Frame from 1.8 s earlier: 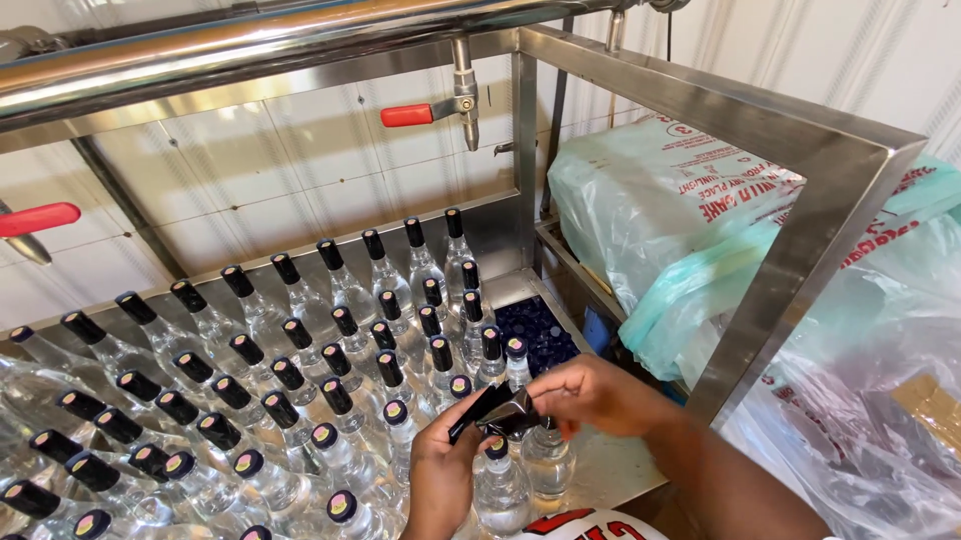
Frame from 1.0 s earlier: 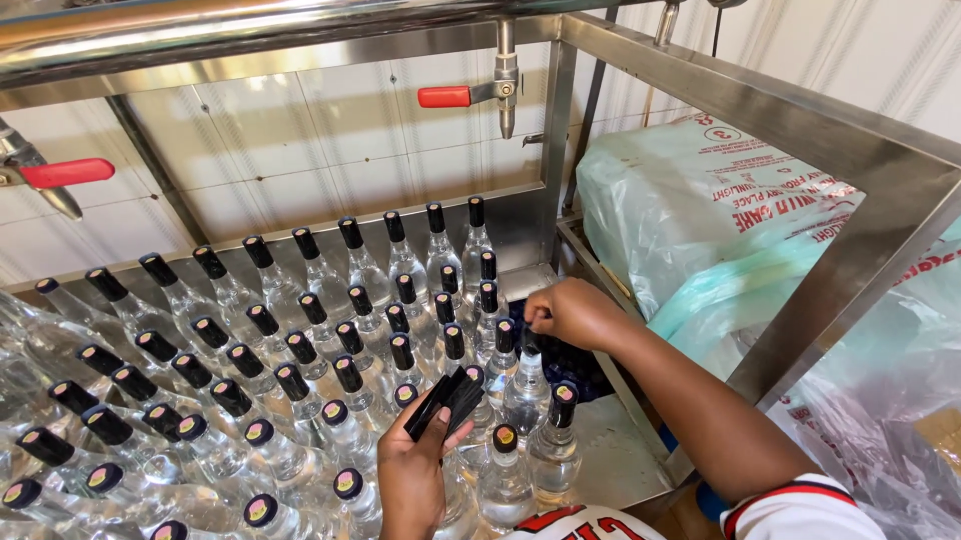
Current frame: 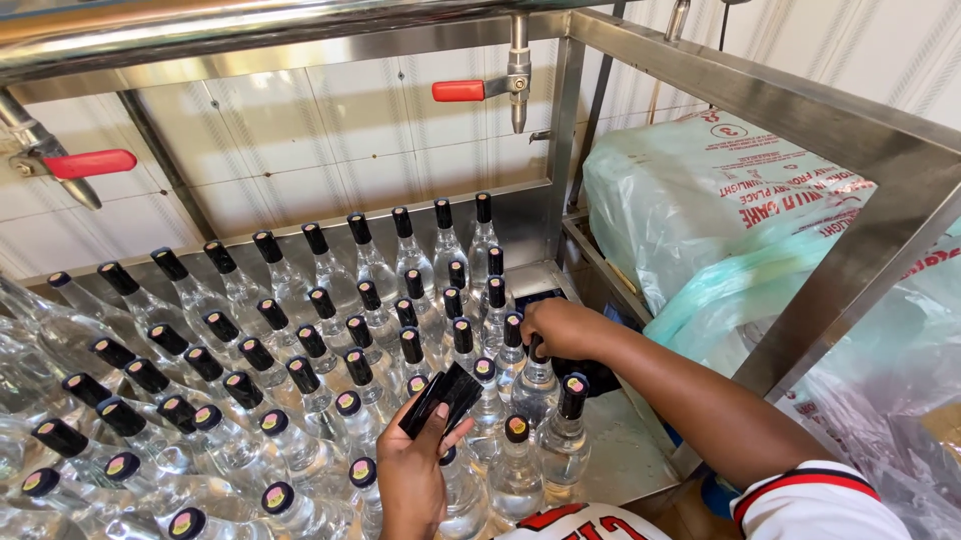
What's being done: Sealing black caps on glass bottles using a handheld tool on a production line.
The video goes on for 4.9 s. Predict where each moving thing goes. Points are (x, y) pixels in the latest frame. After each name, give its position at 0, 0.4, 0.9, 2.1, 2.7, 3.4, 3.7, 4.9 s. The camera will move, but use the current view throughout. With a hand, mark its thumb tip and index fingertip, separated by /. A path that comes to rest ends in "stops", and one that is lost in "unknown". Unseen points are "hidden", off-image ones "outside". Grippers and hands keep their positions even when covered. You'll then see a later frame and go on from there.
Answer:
stack of black shrink sleeves: (441, 401) (442, 403) (456, 409) (404, 418) (404, 417) (411, 420) (409, 425) (453, 437)
black shrink sleeve: hidden hidden (489, 398) (491, 360) (484, 373) (482, 382) (486, 370) (482, 376)
left hand: (441, 407)/(436, 387) (442, 411)/(438, 390) (464, 417)/(471, 394) (405, 421)/(404, 402) (407, 420)/(407, 402) (412, 425)/(412, 407) (410, 427)/(411, 411) (455, 444)/(468, 418)
right hand: (539, 357)/(527, 346) (538, 361)/(527, 344) (497, 382)/(490, 381) (508, 353)/(493, 350) (493, 382)/(476, 379) (488, 396)/(473, 378) (489, 387)/(472, 371) (500, 417)/(496, 387)

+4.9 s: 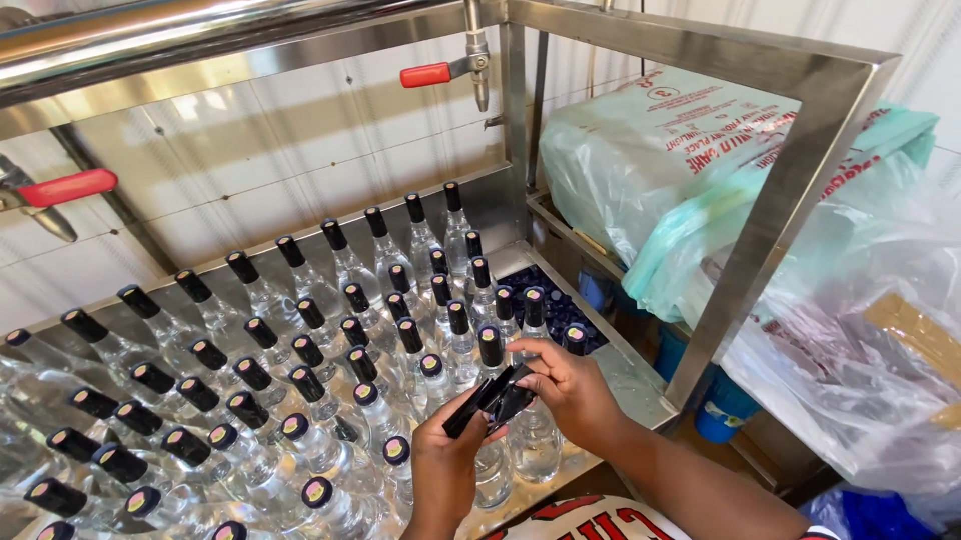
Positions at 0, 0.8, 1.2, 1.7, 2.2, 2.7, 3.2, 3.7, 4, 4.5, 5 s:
stack of black shrink sleeves: (478, 405) (456, 407) (452, 413) (451, 418) (452, 424) (452, 427) (456, 446) (459, 441) (424, 439) (375, 474) (384, 486)
black shrink sleeve: (512, 396) (565, 380) (538, 374) (537, 376) (524, 382) (527, 394) (531, 398) (534, 403) stops
black shrink sleeve: hidden hidden hidden hidden hidden hidden (492, 434) (490, 430) (504, 422) (478, 414) (473, 428)
left hand: (483, 409)/(487, 385) (453, 413)/(452, 393) (450, 419)/(449, 400) (448, 425)/(446, 403) (450, 429)/(447, 407) (450, 431)/(450, 415) (473, 444)/(476, 433) (467, 447)/(470, 415) (434, 447)/(422, 418) (382, 473)/(372, 457) (391, 486)/(382, 466)
right hand: (520, 374)/(510, 350) (582, 378)/(579, 383) (558, 366)/(546, 365) (554, 374)/(546, 368) (551, 393)/(514, 394) (534, 423)/(506, 372) (498, 433)/(506, 415) (505, 417)/(513, 415) (533, 402)/(516, 419) (490, 402)/(473, 409) (488, 435)/(454, 431)

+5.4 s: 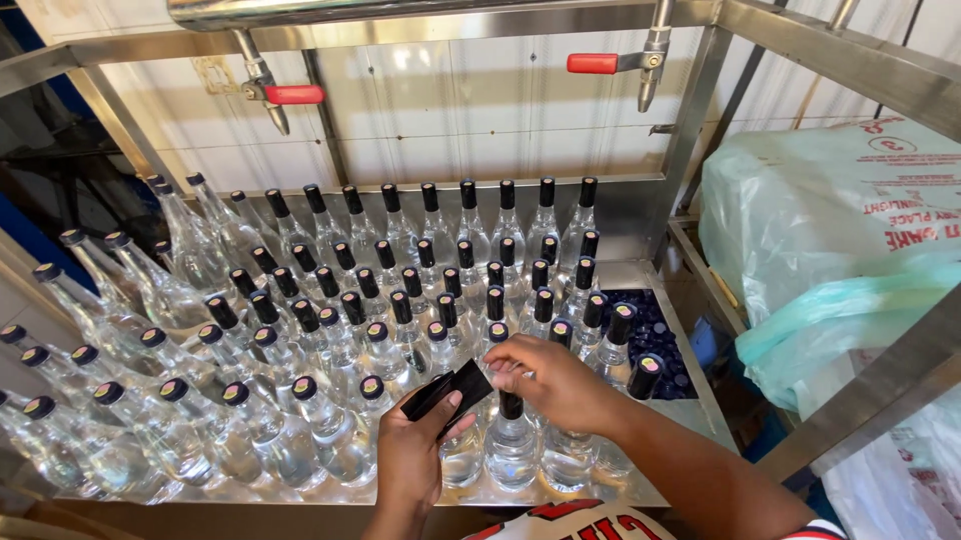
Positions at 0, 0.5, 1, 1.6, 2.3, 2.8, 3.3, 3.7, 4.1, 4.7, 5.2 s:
stack of black shrink sleeves: (446, 393) (470, 389) (443, 364) (385, 356) (374, 356) (371, 361) (375, 362) (381, 368) (379, 368) (342, 357) (335, 356)
black shrink sleeve: hidden (504, 373) (515, 341) (498, 325) (502, 337) (500, 343) (500, 341) (492, 332) stops
black shrink sleeve: hidden hidden hidden hidden hidden hidden hidden (401, 366) (398, 365) (461, 331) (434, 316)
left hand: (454, 394)/(453, 384) (482, 391)/(488, 368) (451, 361)/(456, 344) (390, 351)/(401, 341) (379, 353)/(391, 340) (379, 353)/(390, 349) (382, 354)/(393, 350) (395, 366)/(412, 361) (379, 369)/(402, 357) (339, 353)/(358, 348) (332, 352)/(350, 347)
right hand: (495, 377)/(484, 366) (514, 374)/(513, 351) (548, 341)/(522, 347) (503, 318)/(499, 317) (497, 356)/(503, 332) (504, 356)/(491, 331) (502, 356)/(499, 323) (401, 375)/(411, 356) (414, 365)/(421, 360) (470, 334)/(464, 323) (436, 307)/(441, 297)

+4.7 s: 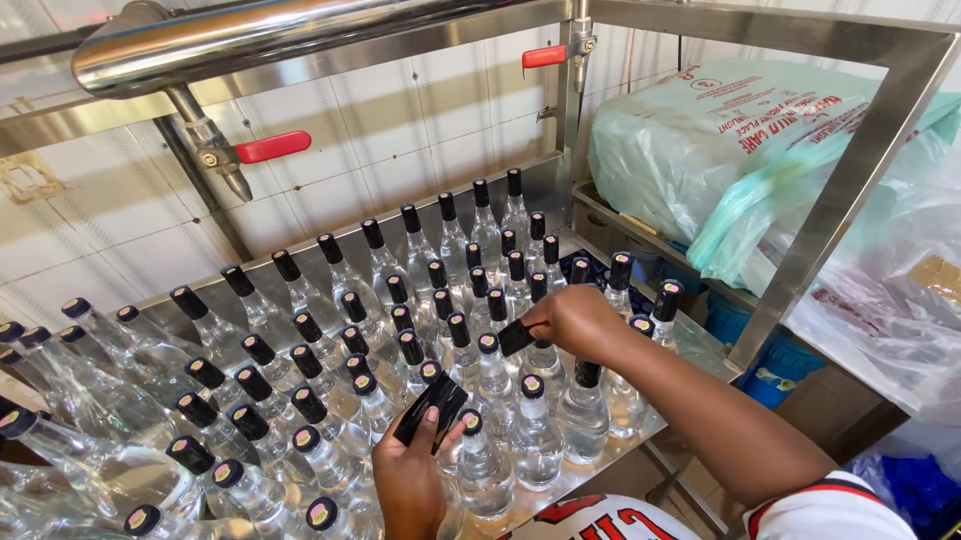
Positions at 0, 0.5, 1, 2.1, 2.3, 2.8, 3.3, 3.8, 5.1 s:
stack of black shrink sleeves: (431, 413) (419, 417) (420, 416) (419, 420) (424, 423) (454, 421) (469, 425) (442, 423) (437, 433)
black shrink sleeve: (517, 336) (485, 334) (486, 344) (488, 358) (488, 360) (488, 352) stops
black shrink sleeve: hidden hidden hidden hidden hidden (483, 413) (500, 419) (547, 380) (530, 386)
left hand: (431, 408)/(437, 397) (418, 413)/(425, 401) (421, 410)/(429, 403) (419, 416)/(426, 404) (423, 417)/(428, 408) (460, 420)/(467, 402) (462, 429)/(474, 400) (442, 422)/(443, 405) (438, 431)/(442, 412)
right hand: (528, 334)/(515, 327) (482, 325)/(486, 312) (494, 361)/(483, 343) (497, 367)/(474, 353) (487, 366)/(460, 340) (495, 399)/(491, 401) (529, 430)/(501, 421) (569, 382)/(553, 372) (540, 401)/(515, 389)

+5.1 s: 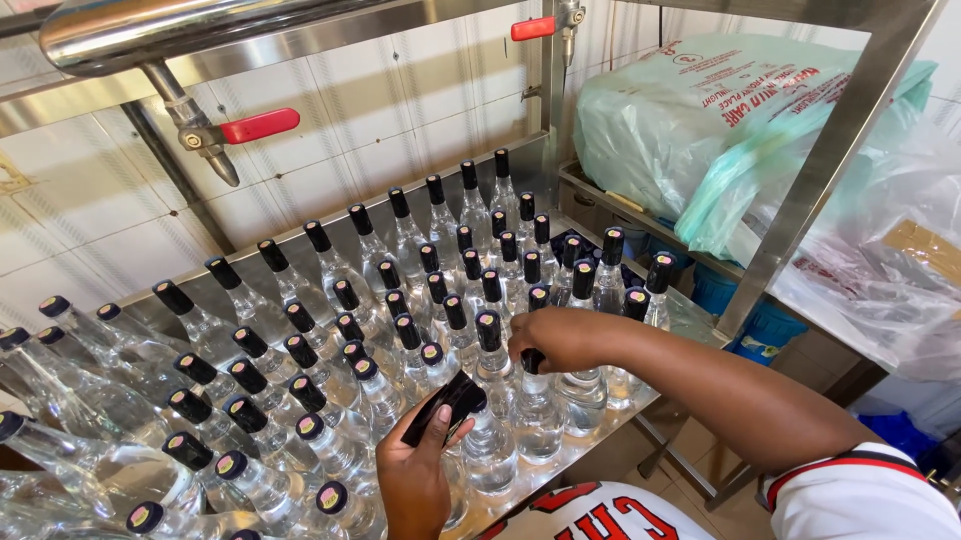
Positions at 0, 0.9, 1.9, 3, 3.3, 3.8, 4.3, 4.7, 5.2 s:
stack of black shrink sleeves: (443, 411) (439, 426) (391, 424) (407, 468) (404, 468) (402, 446) (372, 437) (345, 433) (318, 438)
black shrink sleeve: hidden (470, 407) (503, 376) (467, 406) (469, 419) (473, 410) stops
black shrink sleeve: hidden hidden hidden hidden hidden (426, 425) (390, 422) (420, 383) (431, 347)
left hand: (444, 408)/(446, 391) (455, 415)/(462, 399) (389, 425)/(391, 406) (406, 468)/(401, 451) (405, 466)/(402, 449) (413, 435)/(418, 417) (373, 443)/(385, 415) (345, 439)/(346, 410) (311, 439)/(324, 423)
right hand: (542, 375)/(516, 365) (471, 410)/(481, 399) (520, 367)/(504, 367) (482, 415)/(459, 415) (485, 433)/(458, 418) (433, 408)/(437, 404) (419, 400)/(416, 401) (449, 363)/(436, 371) (450, 334)/(441, 326)

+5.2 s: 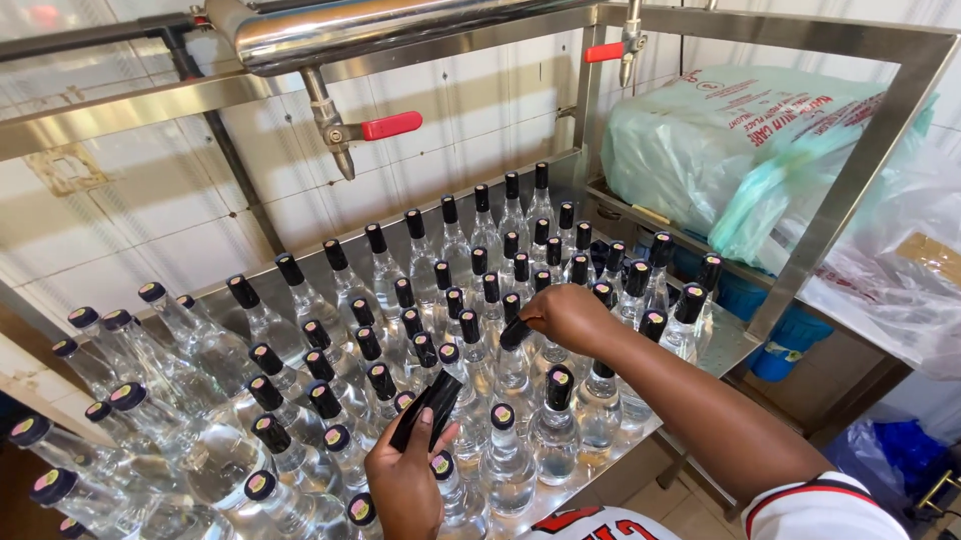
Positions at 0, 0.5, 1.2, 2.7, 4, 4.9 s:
stack of black shrink sleeves: (426, 411) (427, 412) (432, 412) (392, 452) (368, 466) (367, 475)
black shrink sleeve: (515, 333) (506, 341) (506, 359) stops
black shrink sleeve: hidden hidden hidden (466, 340) (444, 352) (445, 352)
left hand: (425, 410)/(427, 399) (427, 411)/(429, 401) (435, 409)/(435, 406) (393, 438)/(393, 428) (372, 452)/(377, 436) (373, 461)/(375, 442)
right hand: (526, 323)/(516, 317) (518, 349)/(492, 343) (510, 361)/(500, 356) (478, 338)/(469, 329) (462, 346)/(436, 353) (440, 363)/(435, 355)

